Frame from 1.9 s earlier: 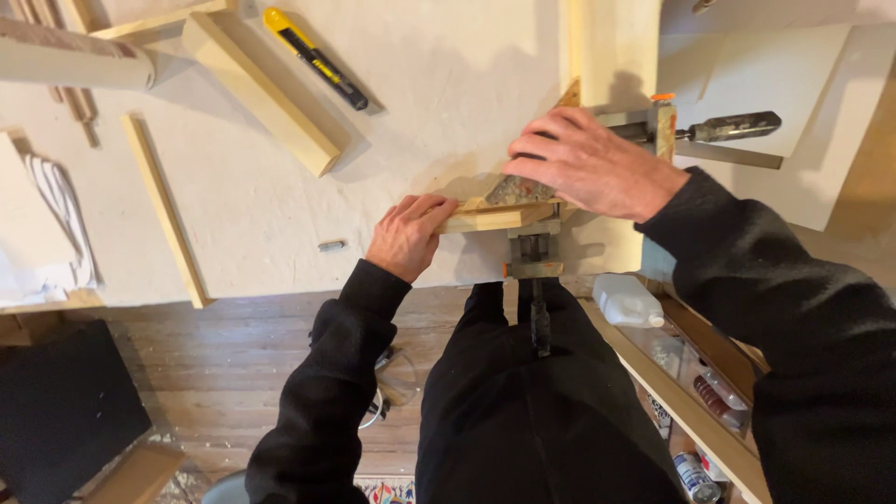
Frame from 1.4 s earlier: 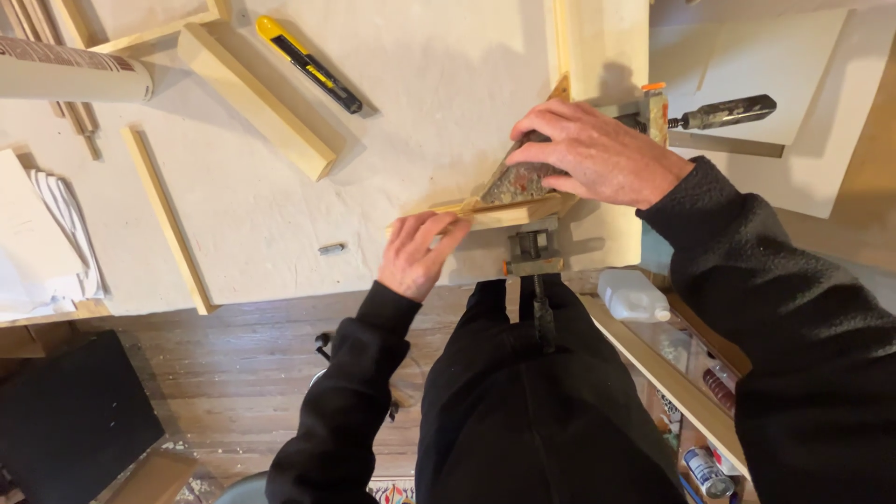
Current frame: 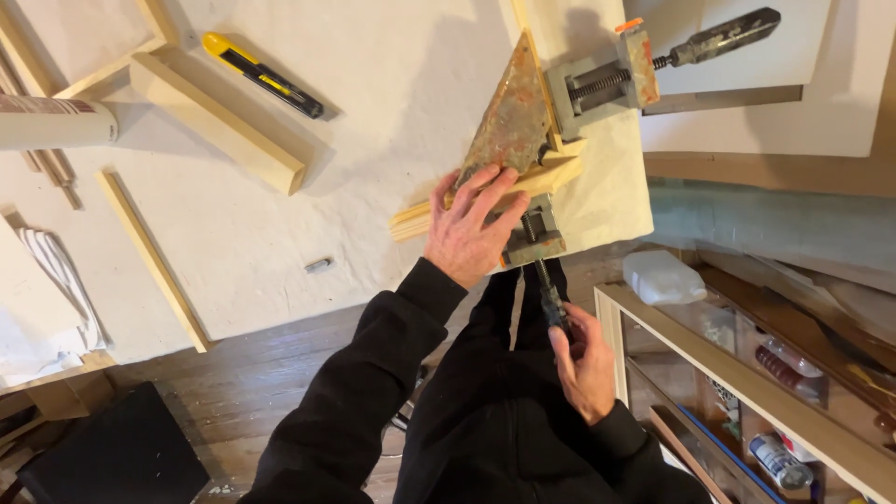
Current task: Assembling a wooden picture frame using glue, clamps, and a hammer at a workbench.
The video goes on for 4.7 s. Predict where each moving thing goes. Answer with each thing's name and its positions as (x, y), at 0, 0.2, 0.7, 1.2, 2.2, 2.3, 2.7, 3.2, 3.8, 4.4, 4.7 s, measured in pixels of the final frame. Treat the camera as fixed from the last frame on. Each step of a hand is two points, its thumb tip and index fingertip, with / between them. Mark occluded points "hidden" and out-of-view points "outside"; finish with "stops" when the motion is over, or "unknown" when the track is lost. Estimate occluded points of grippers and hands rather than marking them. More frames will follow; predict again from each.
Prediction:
metal corner clamp with black screw handles: (529, 140) (535, 140) (532, 139) (534, 129) (537, 107) (540, 107) (536, 108) (539, 100) (530, 97) (519, 92) (530, 94)
short mitred wooden frame piece: (487, 197) (489, 196) (486, 196) (487, 187) (477, 191) (483, 190) (473, 192) (476, 188) (467, 189) (462, 187) (465, 182)
long thin wooden frame strip: (526, 31) (526, 31) (526, 31) (526, 31) (516, 19) (519, 10) (514, 1) (514, 1) outside outside outside
left hand: (505, 219)/(521, 196) (507, 221)/(524, 198) (501, 222)/(524, 195) (512, 214)/(527, 189) (553, 202)/(559, 144) (552, 199)/(559, 143) (548, 197)/(556, 144) (548, 197)/(556, 141) stops
right hand: (553, 333)/(568, 305) (565, 313)/(539, 313) (557, 317)/(546, 303) (581, 298)/(538, 305) (522, 18)/outside (529, 14)/outside (715, 72)/(707, 42) (723, 61)/(710, 13) (558, 138)/(576, 112) (554, 126)/(567, 112) (674, 92)/(677, 40)

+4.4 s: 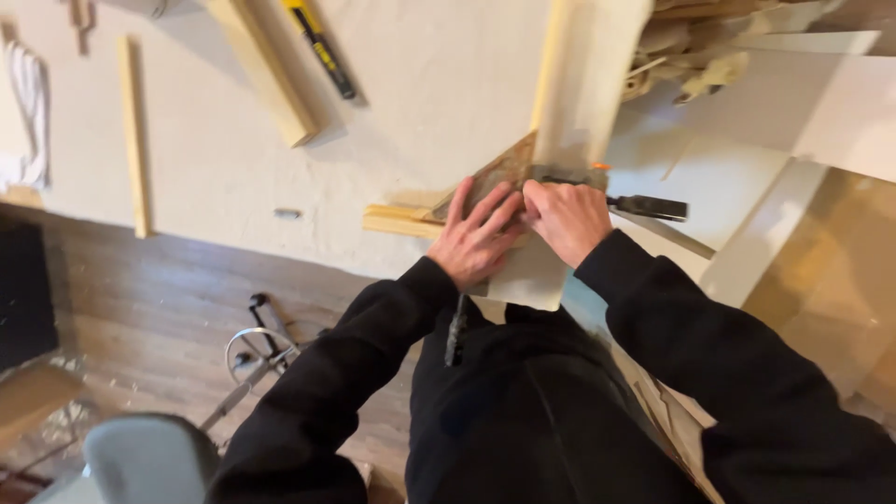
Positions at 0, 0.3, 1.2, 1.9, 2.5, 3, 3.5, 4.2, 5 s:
metal corner clamp with black screw handles: (512, 175) (520, 181) (519, 185) (506, 176) (534, 188) (520, 198) (528, 227) stops
short mitred wooden frame piece: (434, 225) (437, 223) (435, 224) (432, 228) (524, 237) (522, 244) (480, 253) (454, 255) (455, 260)
long thin wooden frame strip: (543, 84) (539, 107) stops
left hand: (499, 260)/(520, 232) (501, 258)/(518, 227) (497, 253)/(516, 225) (496, 249)/(512, 224) (504, 251)/(528, 226) (508, 251)/(531, 227) (466, 228)/(494, 188) (415, 240)/(431, 226) (409, 239)/(431, 222)
right hand: (527, 213)/(541, 209) (624, 233)/(642, 198) (612, 231)/(632, 225) (613, 204)/(630, 198) (517, 334)/(505, 329) (467, 325)/(484, 330) (470, 274)/(545, 258) (471, 285)/(523, 256) (472, 294)/(522, 271)

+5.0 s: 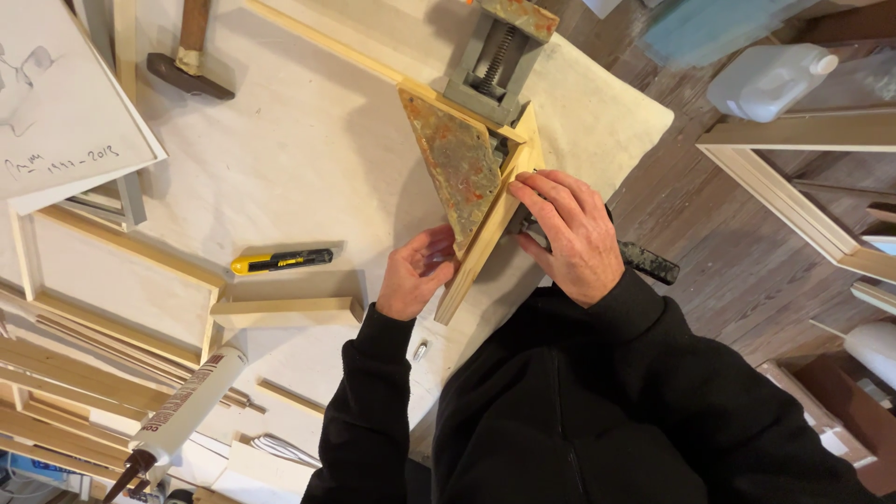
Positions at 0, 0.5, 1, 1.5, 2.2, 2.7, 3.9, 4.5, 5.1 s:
metal corner clamp with black screw handles: (473, 157) (473, 157) (473, 157) (477, 138) (469, 140) (469, 143) (460, 138) (489, 173) (489, 164)
short mitred wooden frame piece: (487, 235) (486, 239) (484, 244) (489, 240) (485, 239) (475, 248) (464, 254) (493, 255) (499, 251)
long thin wooden frame strip: (389, 76) (389, 76) (389, 76) (389, 76) (389, 76) (394, 90) (382, 90) (372, 102) (372, 102)
left hand: (452, 261)/(452, 228) (453, 266)/(453, 231) (437, 259)/(432, 225) (494, 235)/(513, 158) (490, 234)/(510, 158) (493, 235)/(502, 168) (494, 228)/(503, 162) (505, 250)/(524, 183) (504, 245)/(527, 184)
right hand: (523, 242)/(515, 185) (522, 245)/(509, 170) (520, 249)/(509, 172) (518, 250)/(514, 177) (545, 175)/(544, 156) (526, 148)/(525, 138) (528, 150)/(536, 144) (479, 301)/(476, 275) (485, 295)/(483, 273)

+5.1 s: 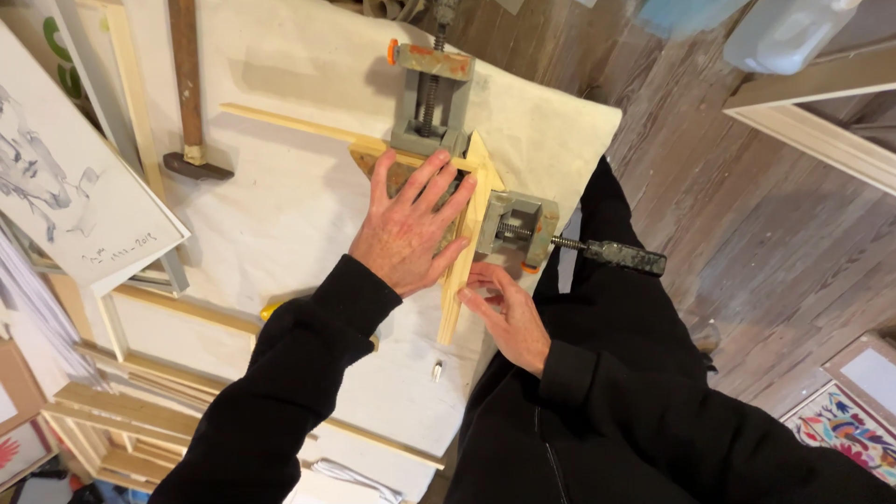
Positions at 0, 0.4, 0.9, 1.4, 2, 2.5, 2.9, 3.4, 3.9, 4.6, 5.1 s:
metal corner clamp with black screw handles: (427, 168) (428, 167) (425, 165) (416, 171) (387, 183) (388, 177) (388, 177) (388, 177) (402, 157) (406, 161) (409, 166)
short mitred wooden frame piece: (465, 249) (465, 247) (465, 247) (459, 251) (428, 255) (437, 242) (441, 239) (446, 239) (444, 234) (446, 234) (443, 243)
left hand: (463, 243)/(469, 179) (466, 240)/(469, 180) (465, 242)/(469, 181) (457, 248)/(463, 183) (410, 254)/(396, 217) (421, 303)/(425, 284) (416, 296)/(418, 280) (412, 295)/(411, 275) (444, 225)/(442, 160) stops
right hand: (463, 294)/(464, 273) (461, 298)/(466, 275) (572, 246)/(581, 222) (618, 255)/(602, 245) (563, 230)/(559, 212) (451, 168)/(442, 153) (464, 162)/(454, 151) (494, 190)/(480, 166) (643, 193)/(632, 219) (589, 266)/(587, 229) (556, 265)/(581, 250)

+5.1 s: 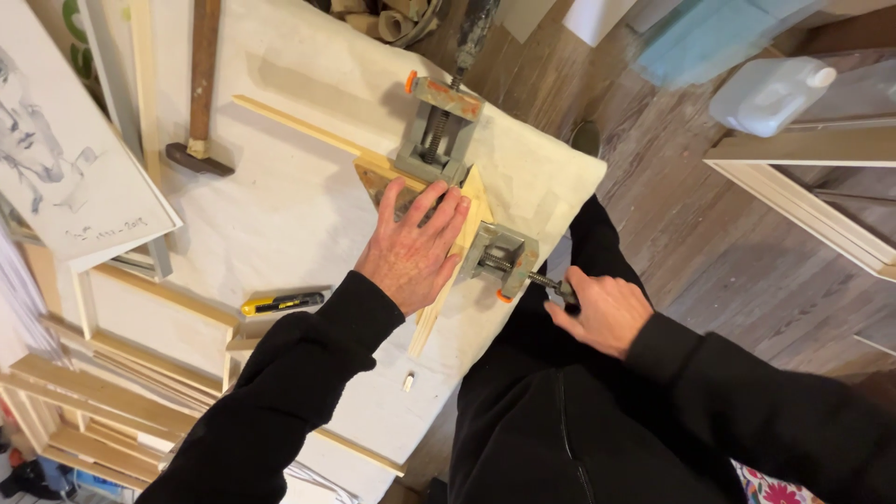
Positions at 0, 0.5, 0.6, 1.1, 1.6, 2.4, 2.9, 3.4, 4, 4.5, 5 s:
metal corner clamp with black screw handles: (426, 190) (422, 187) (417, 181) (385, 203) stops
short mitred wooden frame piece: (449, 269) (442, 270) (457, 220) (394, 286) stops
small strip of metal brad nails: (409, 382) (409, 382) (409, 382) (409, 382) (409, 382) (395, 320) (433, 460) (434, 477) (441, 480) (400, 353) (364, 378)
single tiny brad nail: hidden hidden hidden hidden hidden hidden hidden hidden (453, 455) (429, 390) (450, 340)
left hand: (460, 257)/(463, 197) (464, 244)/(463, 196) (470, 230)/(456, 183) (423, 299)/(387, 264) (444, 439)/(479, 442) (404, 329)/(395, 325) (439, 458)/(441, 442) (446, 471)/(451, 454) (444, 474)/(451, 465) (415, 342)/(397, 329) (432, 373)/(417, 368)
right hand: (552, 302)/(576, 290) (531, 310)/(565, 312) (528, 321)/(556, 303) (538, 264)/(494, 259) (473, 369)/(493, 378) (491, 425)/(493, 425) (439, 473)/(415, 474) (444, 480)/(424, 483) (462, 455)/(447, 457) (434, 392)/(431, 391) (473, 314)/(468, 308)

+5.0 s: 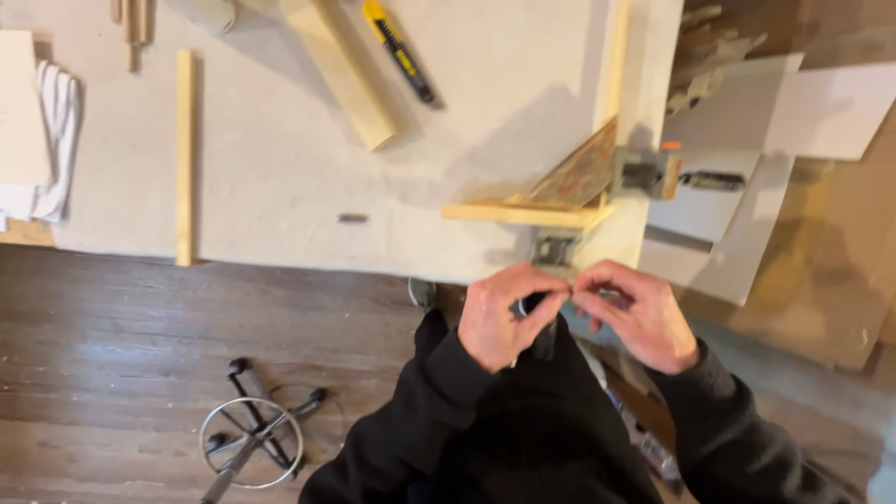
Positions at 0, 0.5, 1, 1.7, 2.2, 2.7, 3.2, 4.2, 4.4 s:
hammer with wooden handle: hidden hidden hidden (628, 151) (622, 158) (700, 202) (685, 231) (673, 240) (675, 240)
single tiny brad nail: (570, 290) hidden hidden (581, 195) (582, 195) hidden hidden hidden hidden
left hand: (558, 292)/(560, 279) (584, 220)/(584, 210) (581, 209)/(580, 202) (581, 207)/(578, 200) (581, 210)/(579, 200) (584, 207)/(582, 204) (582, 210)/(581, 203) stops

